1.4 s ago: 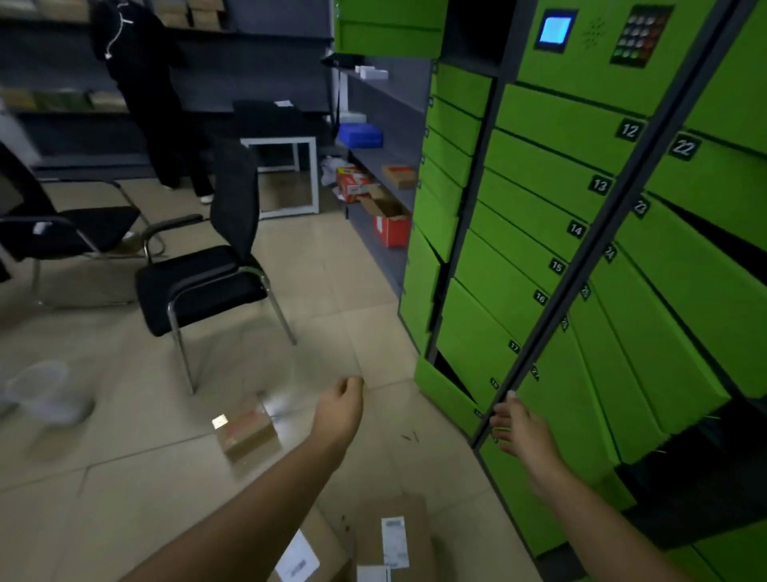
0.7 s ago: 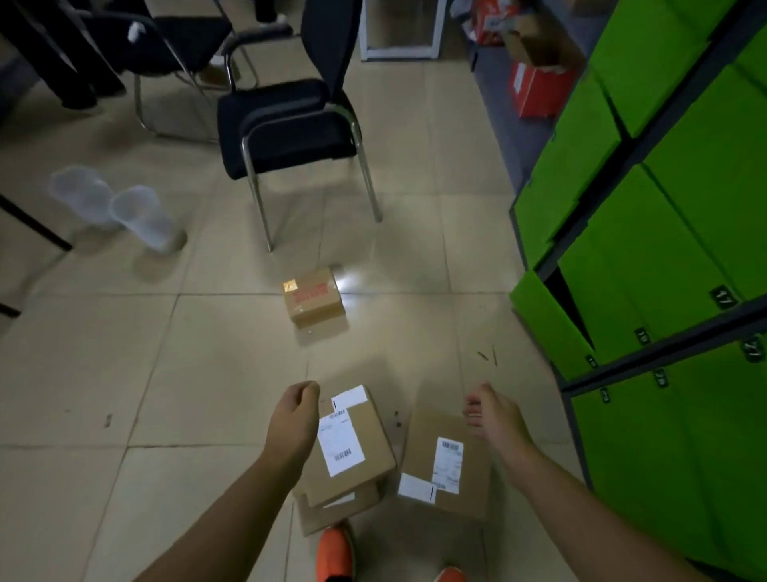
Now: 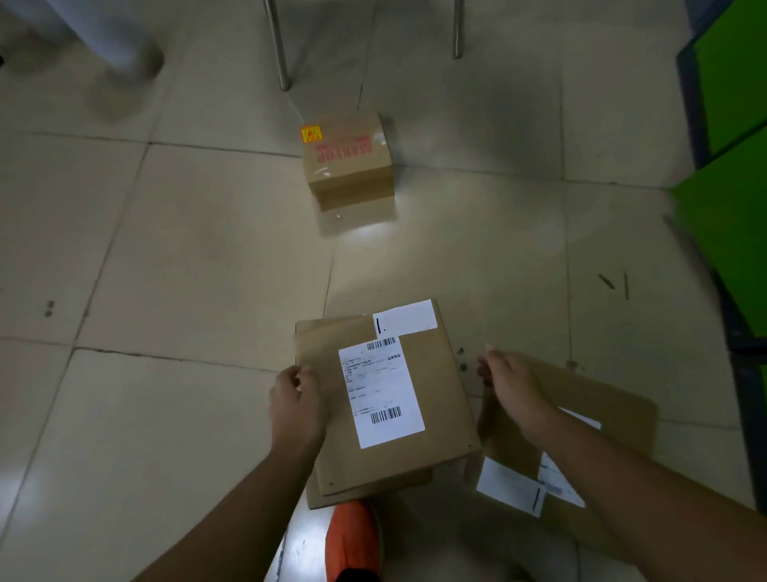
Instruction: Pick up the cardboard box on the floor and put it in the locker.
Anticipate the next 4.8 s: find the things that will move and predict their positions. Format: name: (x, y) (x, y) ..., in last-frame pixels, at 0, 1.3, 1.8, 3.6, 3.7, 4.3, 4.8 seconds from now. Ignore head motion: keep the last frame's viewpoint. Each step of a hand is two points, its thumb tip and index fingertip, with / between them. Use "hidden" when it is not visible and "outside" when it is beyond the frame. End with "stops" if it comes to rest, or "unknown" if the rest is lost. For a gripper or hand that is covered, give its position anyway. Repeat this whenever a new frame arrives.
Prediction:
flat cardboard box with shipping label marked 1: (387, 397) (517, 23) hidden hidden hidden hidden hidden
left hand: (305, 364)/(305, 370) outside/(287, 29) unknown
right hand: (488, 346)/(472, 367) outside unknown

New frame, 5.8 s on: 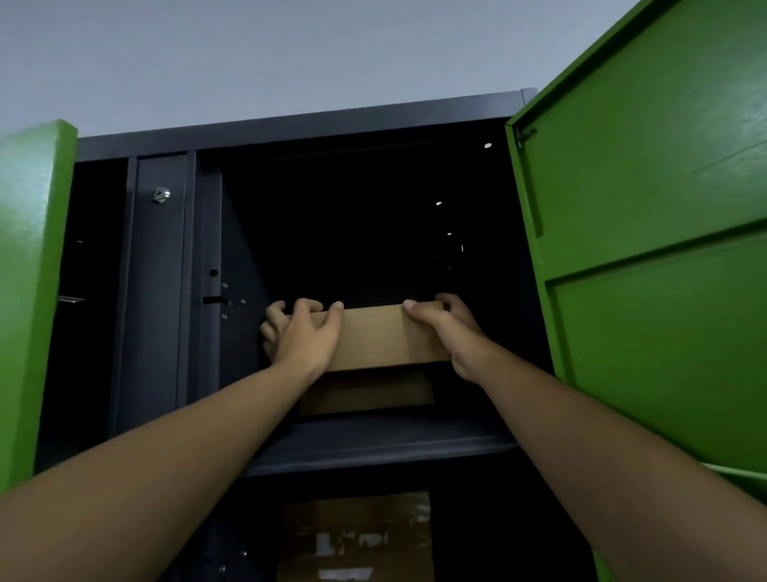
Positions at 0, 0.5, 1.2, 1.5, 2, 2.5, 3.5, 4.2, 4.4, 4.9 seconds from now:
flat cardboard box with shipping label marked 1: (372, 336) (357, 334) (359, 336) (355, 336) (355, 336) (355, 336) hidden hidden hidden hidden
left hand: (337, 302)/(321, 306) (348, 377)/(337, 338) (364, 385)/(341, 349) (334, 349)/(329, 346) (263, 359)/(275, 367) outside unknown
right hand: (405, 301)/(430, 296) (400, 355)/(390, 323) (381, 390)/(364, 346) (381, 350)/(374, 346) (371, 331)/(369, 355) (322, 454)/(287, 486) unknown

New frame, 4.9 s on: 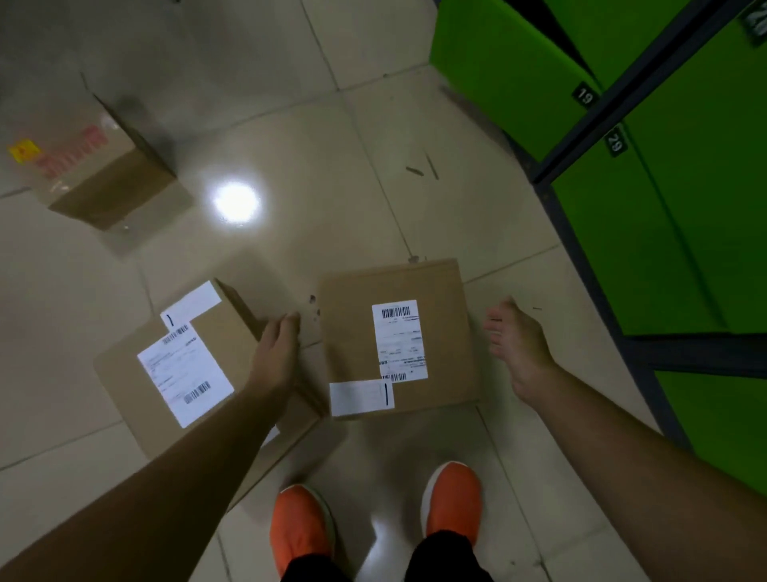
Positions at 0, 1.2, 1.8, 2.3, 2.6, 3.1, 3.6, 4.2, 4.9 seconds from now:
flat cardboard box with shipping label marked 1: (398, 340) outside hidden hidden hidden hidden hidden hidden hidden
right hand: (505, 301)/(479, 315) outside/(580, 74) unknown

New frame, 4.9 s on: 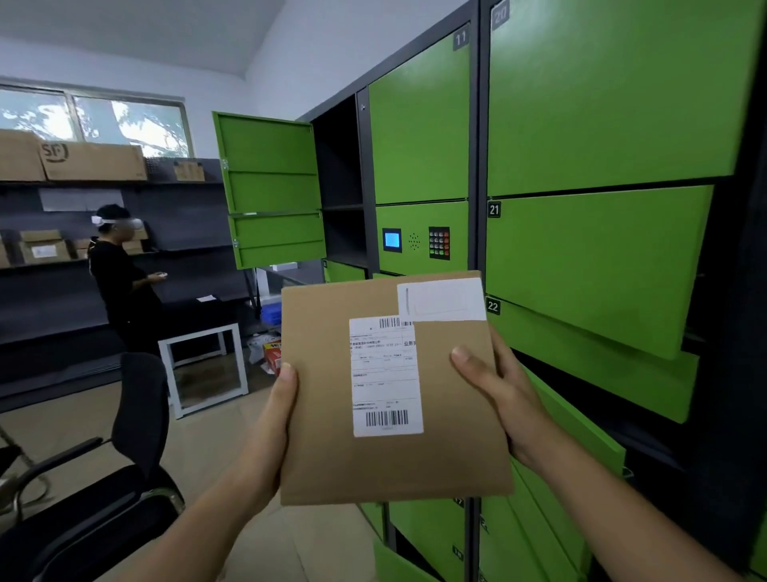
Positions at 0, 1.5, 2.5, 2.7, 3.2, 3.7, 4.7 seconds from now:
flat cardboard box with shipping label marked 1: (391, 388) (444, 351) outside outside outside outside outside
left hand: (288, 365)/(329, 373) (335, 300)/(369, 304) (706, 218)/(721, 257) outside outside outside outside
right hand: (457, 352)/(461, 318) (584, 337)/(584, 321) unknown

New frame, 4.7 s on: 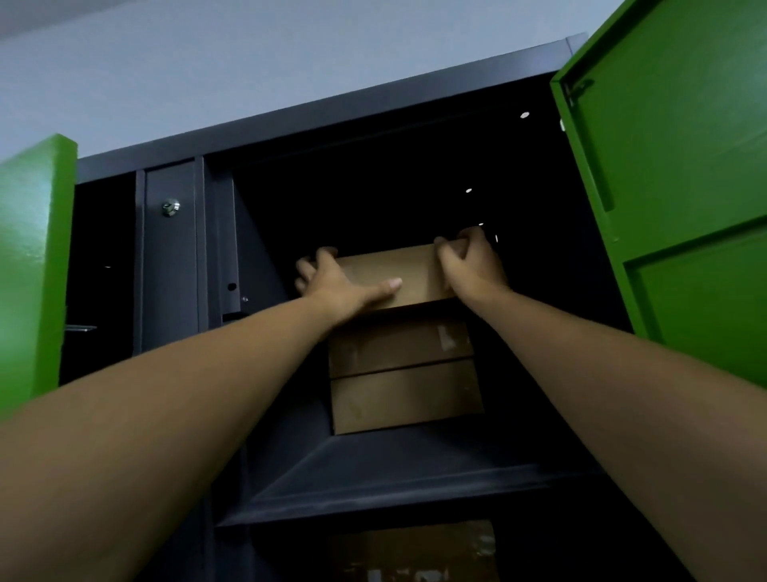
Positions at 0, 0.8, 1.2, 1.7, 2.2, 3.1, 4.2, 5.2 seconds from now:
left hand: (394, 280)/(328, 250) (403, 347)/(372, 295) (399, 370)/(373, 299) (378, 322)/(350, 296) (255, 380)/(274, 388) unknown
right hand: (438, 238)/(455, 234) (407, 330)/(402, 283) (405, 326)/(402, 285) (437, 278)/(437, 282) (434, 313)/(407, 362) unknown

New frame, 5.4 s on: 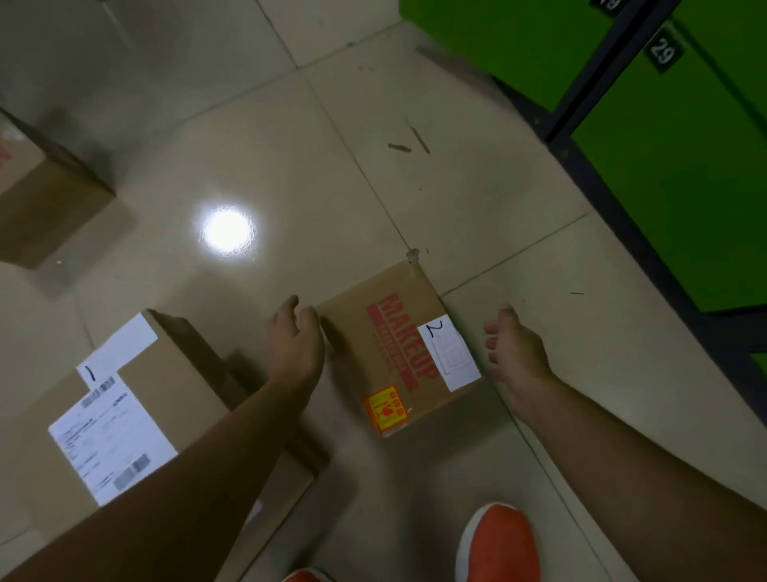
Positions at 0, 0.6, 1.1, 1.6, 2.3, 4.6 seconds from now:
small MAKEUP cardboard box marked 2: (398, 347) (406, 348) (412, 340) (345, 285) hidden hidden
left hand: (307, 302)/(295, 296) (334, 294)/(337, 327) (361, 280)/(388, 315) (191, 218)/(292, 264) unknown
right hand: (500, 309)/(478, 328) (486, 339)/(463, 354) (486, 307)/(456, 319) (478, 177)/(422, 208) unknown

